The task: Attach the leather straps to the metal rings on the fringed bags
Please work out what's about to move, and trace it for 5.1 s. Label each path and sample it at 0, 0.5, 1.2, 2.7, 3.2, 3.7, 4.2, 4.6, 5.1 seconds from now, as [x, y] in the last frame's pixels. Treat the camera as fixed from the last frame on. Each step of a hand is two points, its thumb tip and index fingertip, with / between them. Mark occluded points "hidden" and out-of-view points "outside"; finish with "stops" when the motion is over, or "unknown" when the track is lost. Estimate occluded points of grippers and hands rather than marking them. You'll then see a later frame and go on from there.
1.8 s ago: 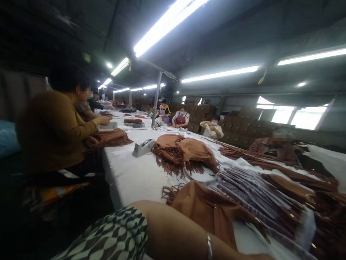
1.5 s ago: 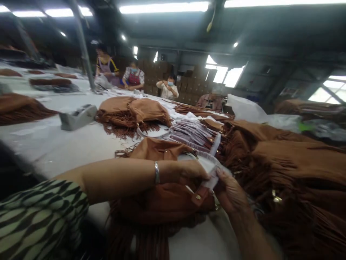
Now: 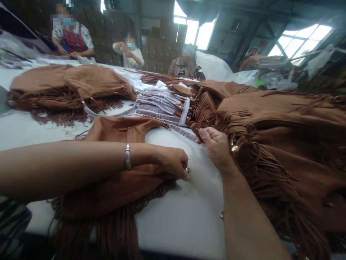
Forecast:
brown fringed suede bag: [116, 179] [119, 173] [121, 180] [123, 159] [122, 182] [116, 184] [119, 181] [117, 182] [113, 186]
plastic-wrapped leather strap: [190, 136] [183, 136] [167, 132] [172, 133] [164, 134] [173, 136] [165, 134] stops
left hand: [187, 179]/[184, 172] [171, 149]/[167, 145] [163, 152]/[163, 139] [161, 154]/[171, 160] [160, 150]/[170, 155] [157, 158]/[158, 162] [157, 154]/[165, 154] [158, 159]/[163, 157] [158, 164]/[160, 159]
right hand: [200, 128]/[200, 138] [187, 134]/[191, 141] [166, 142]/[167, 145] [168, 147]/[167, 149] [171, 141]/[171, 148] [165, 156]/[164, 160] [172, 137]/[169, 145] [168, 149]/[170, 146] [168, 154]/[169, 153]

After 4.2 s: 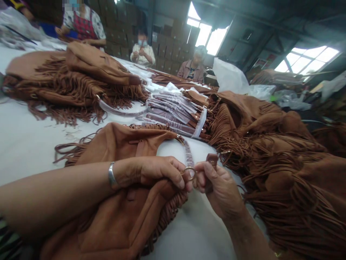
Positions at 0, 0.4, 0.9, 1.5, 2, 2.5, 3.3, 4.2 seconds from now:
brown fringed suede bag: [122, 198] [119, 202] [115, 205] [115, 178] [115, 174] [112, 171] [114, 168] [152, 210]
plastic-wrapped leather strap: [190, 159] [194, 162] [194, 166] [194, 167] [193, 167] [189, 164] [184, 155] [268, 178]
left hand: [183, 190]/[193, 190] [184, 196]/[189, 193] [183, 202]/[185, 195] [186, 197]/[182, 193] [187, 191]/[181, 186] [184, 180]/[179, 175] [187, 176]/[179, 170] [239, 180]/[227, 171]
right hand: [200, 166]/[194, 173] [196, 182]/[196, 177] [197, 191]/[198, 190] [200, 194]/[198, 184] [204, 182]/[203, 195] [191, 183]/[196, 193] [193, 177]/[191, 178] [241, 168]/[237, 170]

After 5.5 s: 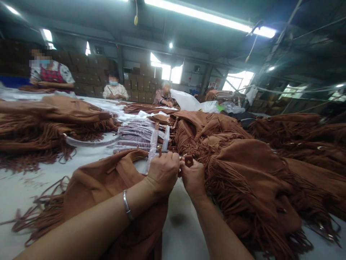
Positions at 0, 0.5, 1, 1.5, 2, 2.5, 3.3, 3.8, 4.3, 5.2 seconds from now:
brown fringed suede bag: [111, 194] [112, 191] [112, 195] [132, 212] [131, 208] [129, 209] [120, 203] [121, 205] [126, 207] [127, 208]
plastic-wrapped leather strap: [188, 160] [189, 161] [191, 161] [189, 174] [188, 173] [186, 175] [190, 162] [191, 161] [184, 173] [183, 175]
left hand: [177, 161]/[174, 163] [177, 160]/[174, 163] [180, 162]/[181, 163] [189, 160]/[179, 157] [187, 162]/[186, 161] [184, 165]/[184, 163] [177, 161]/[173, 162] [179, 162]/[175, 162] [181, 165]/[180, 159] [180, 162]/[179, 160]
right hand: [179, 160]/[178, 162] [180, 159]/[180, 163] [182, 159]/[183, 166] [187, 156]/[185, 158] [187, 155]/[186, 157] [185, 158]/[184, 158] [179, 158]/[180, 160] [181, 158]/[182, 162] [182, 158]/[184, 161] [178, 158]/[181, 162]

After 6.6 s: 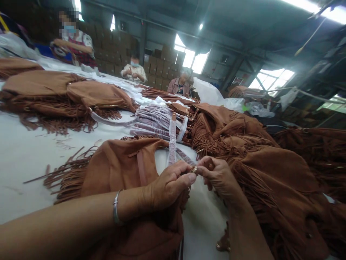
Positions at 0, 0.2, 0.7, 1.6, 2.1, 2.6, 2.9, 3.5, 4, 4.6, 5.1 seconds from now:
brown fringed suede bag: [132, 189] [131, 185] [132, 189] [132, 202] [129, 194] [129, 193] [129, 191] [130, 185] [127, 188] [128, 190] [128, 191]
plastic-wrapped leather strap: [187, 159] [185, 158] [191, 168] [197, 176] [191, 164] [191, 165] [182, 153] [182, 152] [189, 160] stops
left hand: [194, 173]/[196, 178] [192, 171]/[191, 178] [192, 160]/[189, 172] [188, 165]/[187, 173] [184, 165]/[185, 169] [182, 164]/[182, 170] [180, 161]/[181, 166] [181, 167]/[181, 166] [184, 174]/[184, 169] [182, 173]/[181, 170] [183, 175]/[182, 172]
right hand: [195, 166]/[201, 168] [203, 155]/[195, 163] [195, 159]/[195, 163] [208, 163]/[199, 151] [196, 167]/[201, 155] [197, 159]/[192, 148] [193, 166]/[186, 155] [189, 164]/[184, 158] [195, 170]/[190, 170] [192, 164]/[193, 165] [192, 159]/[195, 163]

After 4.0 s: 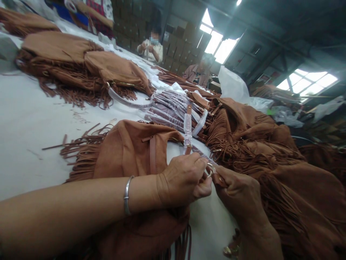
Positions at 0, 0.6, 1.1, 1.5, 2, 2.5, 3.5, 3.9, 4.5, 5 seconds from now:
plastic-wrapped leather strap: [210, 160] [210, 163] [208, 161] [209, 161] [208, 163] [209, 163] [214, 191] [212, 187] [217, 198] [217, 201]
left hand: [206, 176]/[205, 170] [204, 175]/[201, 170] [204, 177]/[201, 173] [201, 176]/[199, 172] [203, 178]/[201, 173] [204, 179]/[201, 174] [208, 188]/[208, 178] [206, 186]/[208, 178] [208, 199]/[206, 185] [194, 188]/[202, 187]
right hand: [217, 174]/[209, 171] [214, 166]/[213, 166] [214, 161]/[215, 164] [215, 161]/[217, 169] [215, 164]/[218, 168] [216, 164]/[219, 154] [212, 189]/[216, 200] [210, 188]/[212, 196] [217, 182]/[223, 194] [215, 179]/[222, 193]

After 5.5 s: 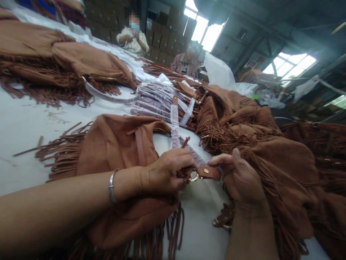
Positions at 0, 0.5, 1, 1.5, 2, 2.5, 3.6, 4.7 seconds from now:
brown fringed suede bag: [127, 173] [131, 175] [133, 182] [132, 184] [130, 179] [129, 175] stops
plastic-wrapped leather strap: [201, 162] [202, 157] [203, 167] [205, 171] [206, 165] [203, 167] [203, 175] [200, 167]
left hand: [187, 177]/[193, 176] [194, 174]/[195, 171] [189, 144]/[198, 151] [199, 160]/[199, 163] [200, 175]/[197, 173] [200, 194]/[200, 183] [192, 181]/[199, 175] [191, 158]/[196, 165]
right hand: [231, 149]/[212, 163] [210, 171]/[202, 158] [203, 155]/[198, 153] [202, 162]/[198, 157] [202, 171]/[202, 162] [208, 172]/[208, 179] [203, 172]/[209, 184] [213, 165]/[211, 170]

